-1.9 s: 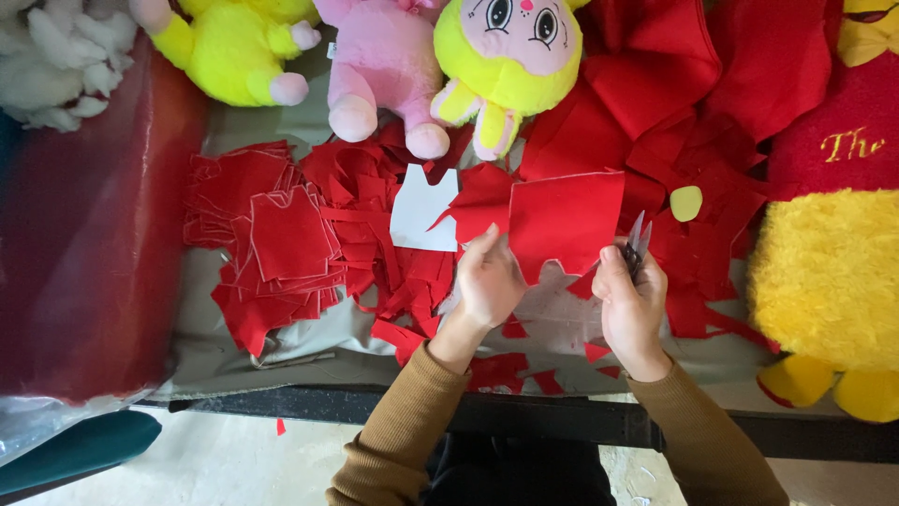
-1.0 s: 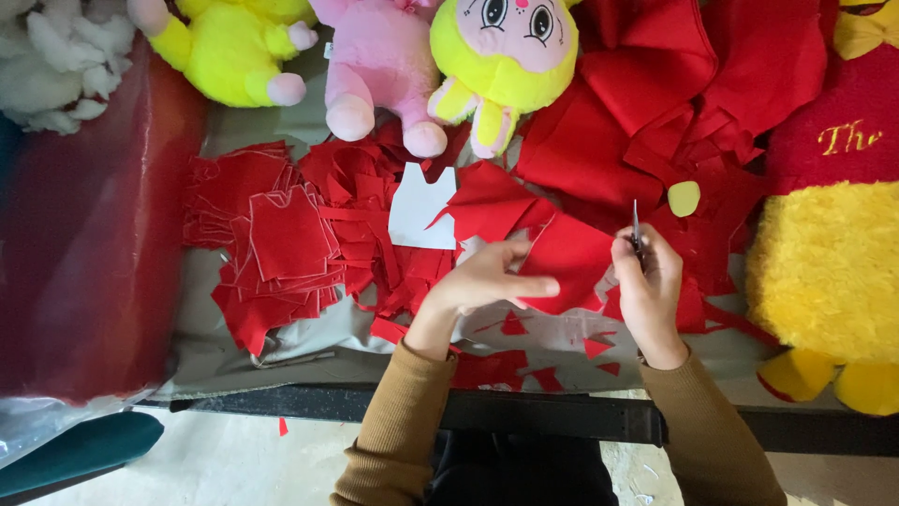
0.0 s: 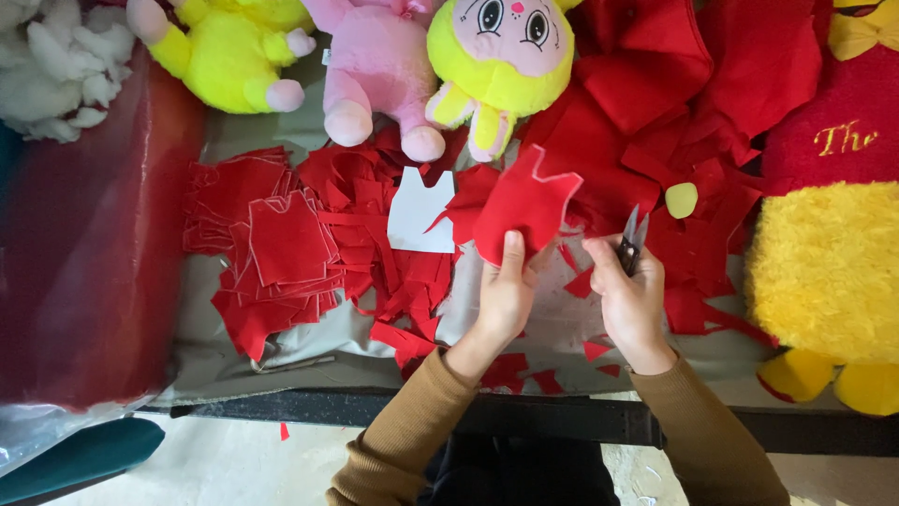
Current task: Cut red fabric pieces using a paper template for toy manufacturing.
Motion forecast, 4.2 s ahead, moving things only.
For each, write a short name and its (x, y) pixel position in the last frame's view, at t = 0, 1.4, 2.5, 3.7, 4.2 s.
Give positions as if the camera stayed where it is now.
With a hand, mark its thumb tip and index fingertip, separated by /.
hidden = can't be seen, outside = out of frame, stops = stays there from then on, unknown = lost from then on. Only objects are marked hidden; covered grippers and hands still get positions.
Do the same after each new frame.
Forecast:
red vest-shaped fabric piece: (525, 207) (545, 302) (540, 294) stops
black thread snips: (632, 242) (611, 271) (570, 264) (571, 260) (586, 243)
left hand: (510, 234)/(513, 212) (579, 295)/(577, 266) (557, 254)/(560, 255) (565, 261)/(568, 259) (564, 259)/(568, 257)
right hand: (593, 240)/(589, 252) (586, 267)/(580, 279) (577, 271)/(562, 281) (577, 262)/(562, 274) (597, 259)/(578, 274)

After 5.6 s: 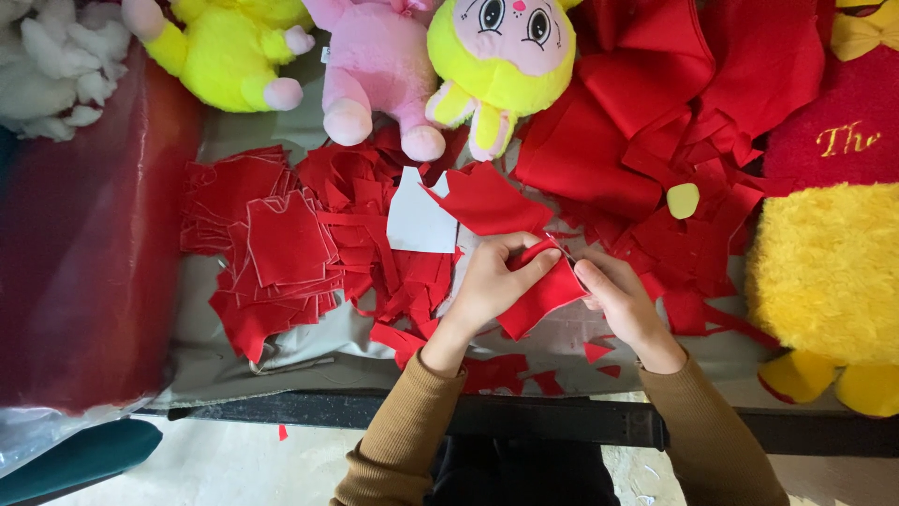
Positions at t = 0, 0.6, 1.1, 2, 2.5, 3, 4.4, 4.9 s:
red vest-shaped fabric piece: (541, 292) (540, 292) (540, 290) (537, 249) (521, 226) (502, 227) (542, 291) (533, 266)
black thread snips: (567, 257) (567, 256) (572, 254) (615, 233) (563, 242) (550, 260) (607, 234) (577, 227)
left hand: (561, 254)/(559, 258) (558, 253)/(558, 257) (557, 252)/(559, 256) (522, 215)/(492, 180) (489, 195)/(470, 178) (469, 189)/(454, 177) (574, 260)/(570, 249) (538, 221)/(538, 208)
right hand: (578, 265)/(566, 284) (580, 264)/(564, 278) (581, 259)/(567, 277) (590, 241)/(587, 252) (538, 263)/(555, 278) (527, 281)/(539, 290) (580, 245)/(577, 242) (592, 240)/(569, 243)

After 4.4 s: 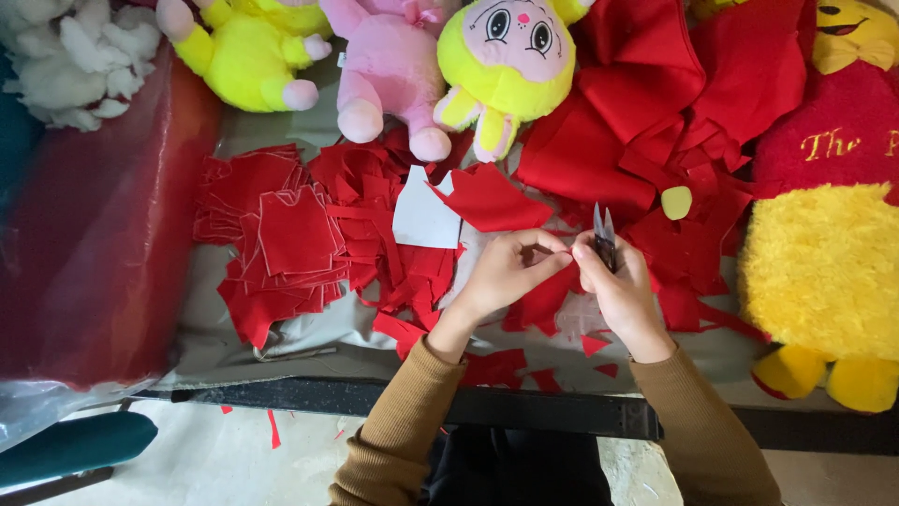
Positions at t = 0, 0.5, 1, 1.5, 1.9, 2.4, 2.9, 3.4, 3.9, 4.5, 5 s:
red vest-shaped fabric piece: (542, 292) (534, 268) (540, 281) (540, 273) (543, 272) (541, 276) (539, 282) (536, 285) (535, 284) (533, 282) (533, 299)
black thread snips: (604, 239) (576, 233) (565, 248) (567, 256) (563, 255) (560, 256) (560, 259) (562, 262) (561, 260) (560, 254) (564, 252)
left hand: (573, 262)/(569, 253) (539, 225)/(540, 213) (552, 247)/(558, 217) (553, 253)/(556, 225) (555, 259)/(558, 220) (552, 256)/(559, 232) (550, 263)/(559, 233) (558, 264)/(563, 251) (559, 261)/(560, 249) (557, 252)/(552, 243) (562, 257)/(561, 245)
right hand: (578, 249)/(576, 247) (590, 245)/(568, 249) (586, 258)/(565, 263) (585, 262)/(574, 273) (582, 263)/(571, 272) (579, 263)/(568, 275) (576, 262)/(563, 272) (575, 266)/(562, 277) (577, 263)/(572, 281) (574, 260)/(566, 274) (578, 261)/(566, 271)

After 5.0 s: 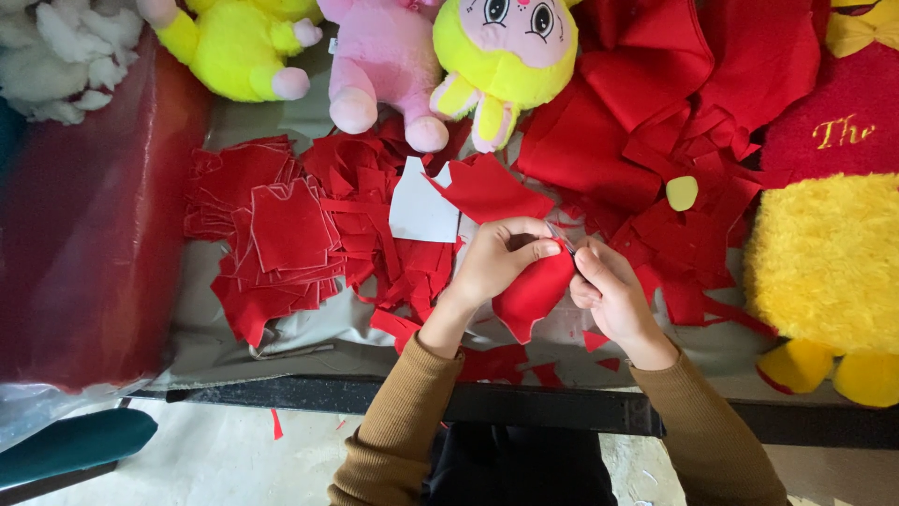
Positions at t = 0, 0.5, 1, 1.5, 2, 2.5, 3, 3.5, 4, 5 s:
red vest-shaped fabric piece: (534, 292) (542, 295) (542, 298) (547, 267) (588, 248) (552, 226) (315, 205) (249, 189) (279, 210) (279, 210)
black thread snips: (566, 243) (567, 235) (567, 236) (604, 235) (626, 216) (627, 214) (633, 216) (638, 220) (679, 190) (667, 199)
jagged red fabric offcut: (490, 191) (490, 191) (490, 191) (490, 191) (490, 191) (490, 191) (490, 191) (490, 191) (477, 197) (389, 160)
left hand: (564, 249)/(563, 237) (574, 250)/(570, 234) (577, 250)/(572, 235) (559, 234)/(559, 217) (514, 194)/(524, 205) (551, 223)/(545, 208) (329, 217)/(323, 224) (236, 238)/(258, 231) (513, 241)/(495, 193) (381, 176)/(375, 187)
right hand: (580, 252)/(568, 263) (584, 249)/(576, 265) (580, 251)/(575, 266) (613, 234)/(586, 237) (606, 234)/(612, 239) (595, 223)/(604, 234) (612, 230)/(602, 229) (619, 229)/(607, 224) (658, 201)/(665, 200) (627, 199)/(653, 189)

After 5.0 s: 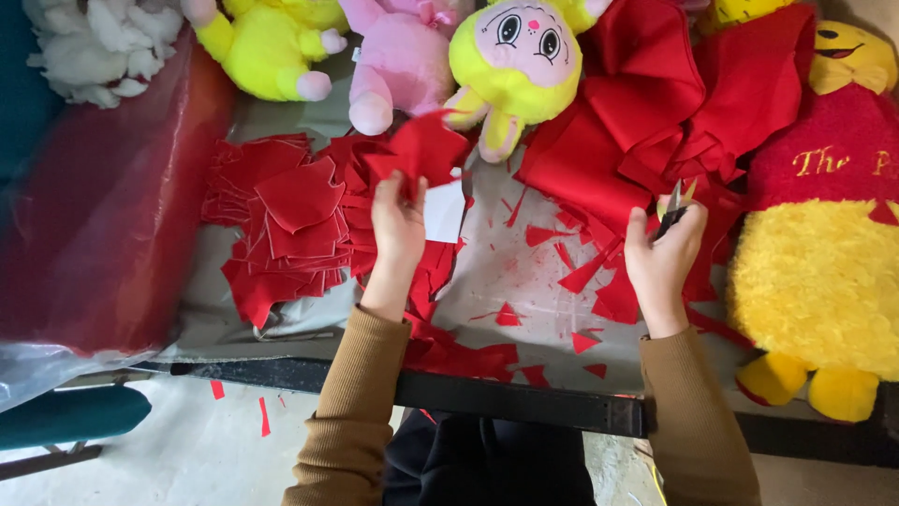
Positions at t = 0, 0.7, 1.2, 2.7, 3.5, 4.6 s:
black thread snips: (671, 214) (673, 244) (732, 241) (802, 262) (840, 265) (824, 260)
white paper template: (442, 212) (442, 212) (445, 202) (784, 215) (823, 215) (801, 213)
jagged red fabric offcut: (421, 149) (622, 188) (732, 202) hidden hidden hidden
left hand: (403, 173)/(397, 183) (519, 234)/(515, 211) (475, 233)/(421, 178) (516, 248)/(501, 208) (629, 345)/(635, 303) (583, 345)/(585, 346)
right hand: (633, 211)/(658, 203) (658, 237)/(667, 238) (720, 221)/(732, 240) (761, 229)/(799, 227) (798, 232)/(843, 238) (773, 230)/(815, 225)

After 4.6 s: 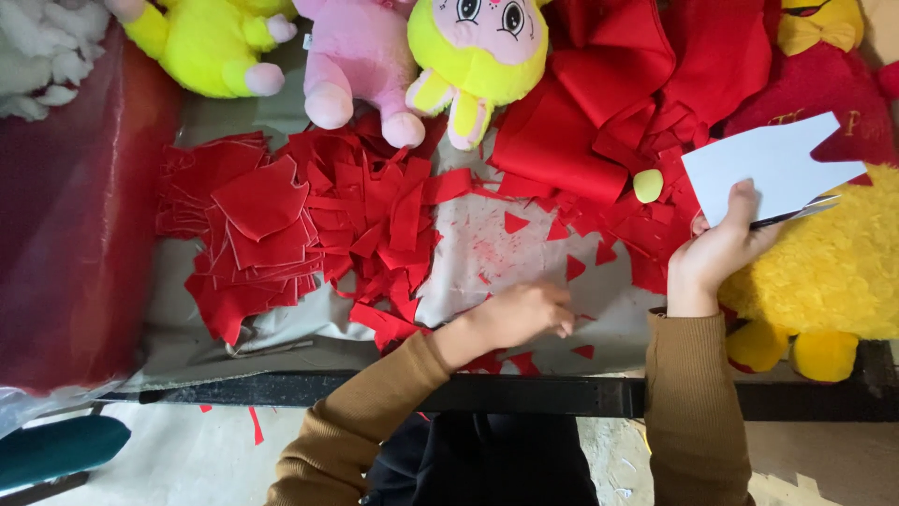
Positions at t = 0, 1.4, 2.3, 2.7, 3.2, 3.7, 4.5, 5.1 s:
black thread snips: (789, 215) (740, 207) (770, 202) (613, 208) (659, 209) (638, 215) (672, 204) (765, 103)
white paper template: (766, 169) (721, 170) (714, 185) (710, 205) stops
large folded red fabric sheet: (565, 134) (565, 134) (565, 134) (565, 150) (581, 172) (564, 183) (577, 164) (633, 87)
left hand: (560, 320)/(563, 321) (561, 259)/(571, 219) (496, 329)/(496, 280) (486, 285)/(490, 279) (475, 213)/(471, 181) (514, 212)/(481, 167) (506, 194)/(492, 189) (466, 180)/(461, 161)
right hand: (740, 188)/(780, 179) (702, 190)/(745, 167) (726, 186)/(760, 193) (584, 218)/(607, 202) (646, 179)/(644, 188) (610, 219)/(620, 226) (643, 202)/(662, 168) (723, 81)/(724, 102)

